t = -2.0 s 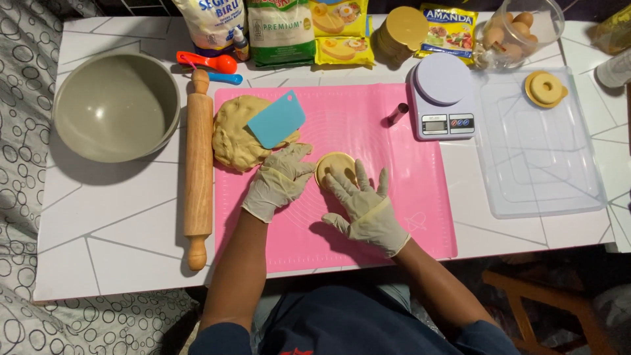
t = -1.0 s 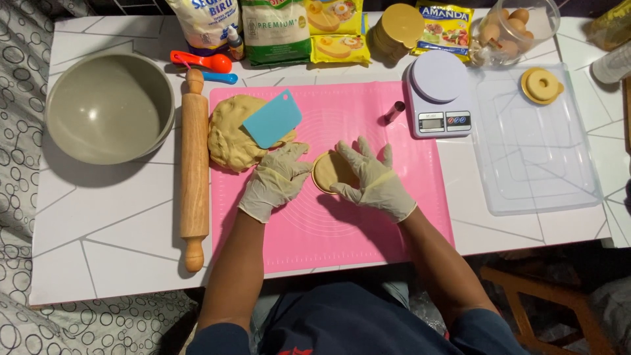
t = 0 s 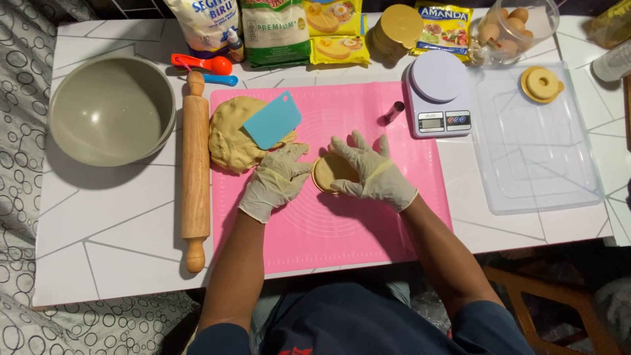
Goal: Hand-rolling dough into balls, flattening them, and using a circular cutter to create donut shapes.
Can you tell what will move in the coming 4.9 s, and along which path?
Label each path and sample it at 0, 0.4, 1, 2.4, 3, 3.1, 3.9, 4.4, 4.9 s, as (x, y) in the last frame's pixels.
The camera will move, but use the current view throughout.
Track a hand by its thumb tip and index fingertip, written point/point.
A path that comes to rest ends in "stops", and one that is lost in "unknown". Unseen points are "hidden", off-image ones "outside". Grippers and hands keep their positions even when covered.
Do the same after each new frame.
right hand: (331, 186)/(333, 136) (348, 205)/(354, 154) (344, 216)/(353, 162) (335, 200)/(345, 152) (337, 193)/(345, 146) (334, 198)/(339, 151) (328, 210)/(327, 162) (334, 200)/(344, 150) (322, 207)/(322, 164)

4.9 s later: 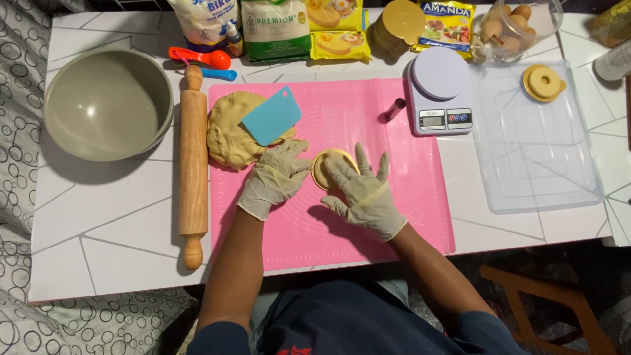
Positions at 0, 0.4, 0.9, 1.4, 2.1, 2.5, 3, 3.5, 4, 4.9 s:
right hand: (321, 205)/(322, 161) (329, 200)/(330, 157) (327, 212)/(327, 169) (330, 206)/(333, 158) (332, 201)/(333, 156) (328, 197)/(331, 150) (318, 197)/(317, 153) (330, 199)/(333, 154) (333, 205)/(335, 158) (315, 201)/(313, 156)

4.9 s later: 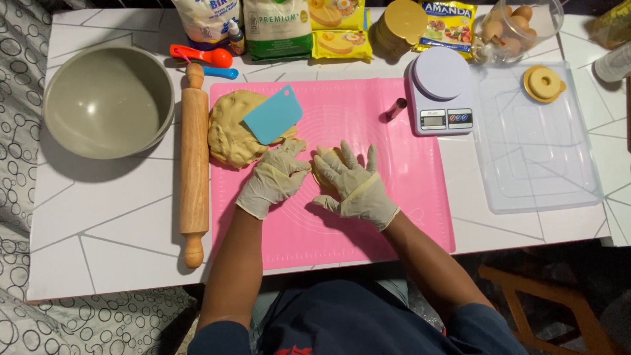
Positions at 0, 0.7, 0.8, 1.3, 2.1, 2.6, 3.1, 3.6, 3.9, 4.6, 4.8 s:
right hand: (315, 201)/(313, 155) (317, 211)/(314, 167) (316, 205)/(314, 161) (324, 196)/(323, 150) (330, 214)/(328, 166) (328, 215)/(323, 170) (330, 208)/(329, 164) (332, 213)/(330, 166) (323, 215)/(318, 170) (326, 216)/(324, 172) (334, 213)/(333, 169)

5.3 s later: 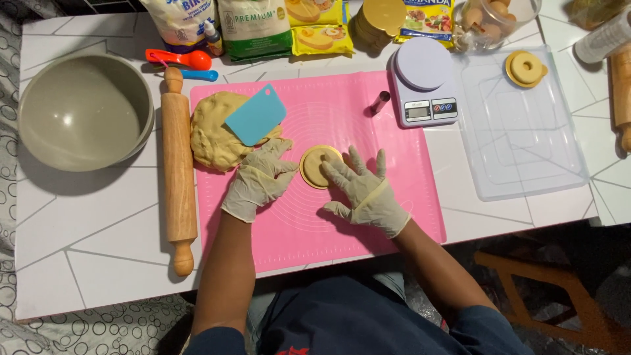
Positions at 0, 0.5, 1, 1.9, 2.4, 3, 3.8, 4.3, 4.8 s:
right hand: (327, 207)/(324, 164) (329, 205)/(326, 157) (327, 213)/(320, 171) (342, 197)/(342, 150) (312, 216)/(308, 169) (308, 212)/(302, 167) (312, 200)/(309, 155) (309, 199)/(306, 152) (386, 113)/(385, 88)

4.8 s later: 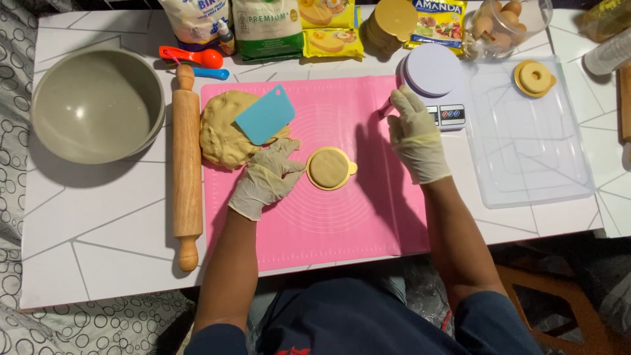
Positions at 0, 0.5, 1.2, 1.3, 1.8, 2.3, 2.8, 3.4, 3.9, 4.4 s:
small metal cylindrical cutter: (387, 107) (377, 112) (336, 162) (336, 162) (335, 162) (331, 163) stops
left hand: (303, 175)/(307, 155) (303, 175)/(307, 166) stops
right hand: (392, 118)/(392, 92) (373, 110)/(375, 97) (331, 165)/(330, 151) (330, 165)/(329, 151) (329, 166)/(326, 153) (333, 168)/(329, 155) (336, 165)/(326, 137) (330, 172)/(326, 159) (326, 164)/(319, 157) (333, 175)/(320, 160)

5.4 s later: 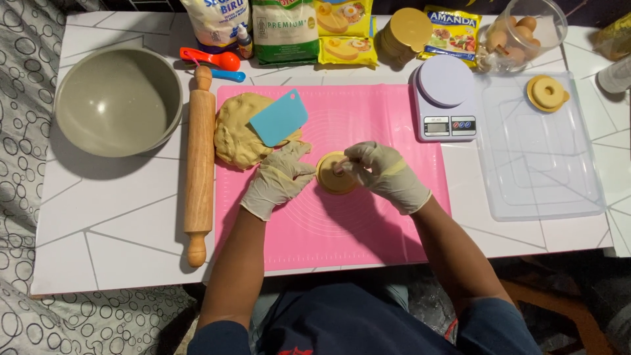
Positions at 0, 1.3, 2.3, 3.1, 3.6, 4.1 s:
left hand: (313, 177)/(317, 170) (315, 178)/(319, 170) (315, 178)/(318, 168) (315, 178)/(319, 169) (312, 178)/(319, 169) (323, 166)/(326, 159)
right hand: (338, 165)/(339, 154) (341, 173)/(336, 163) (341, 178)/(338, 169) (344, 179)/(337, 168) (352, 157)/(345, 143) (328, 167)/(328, 148)

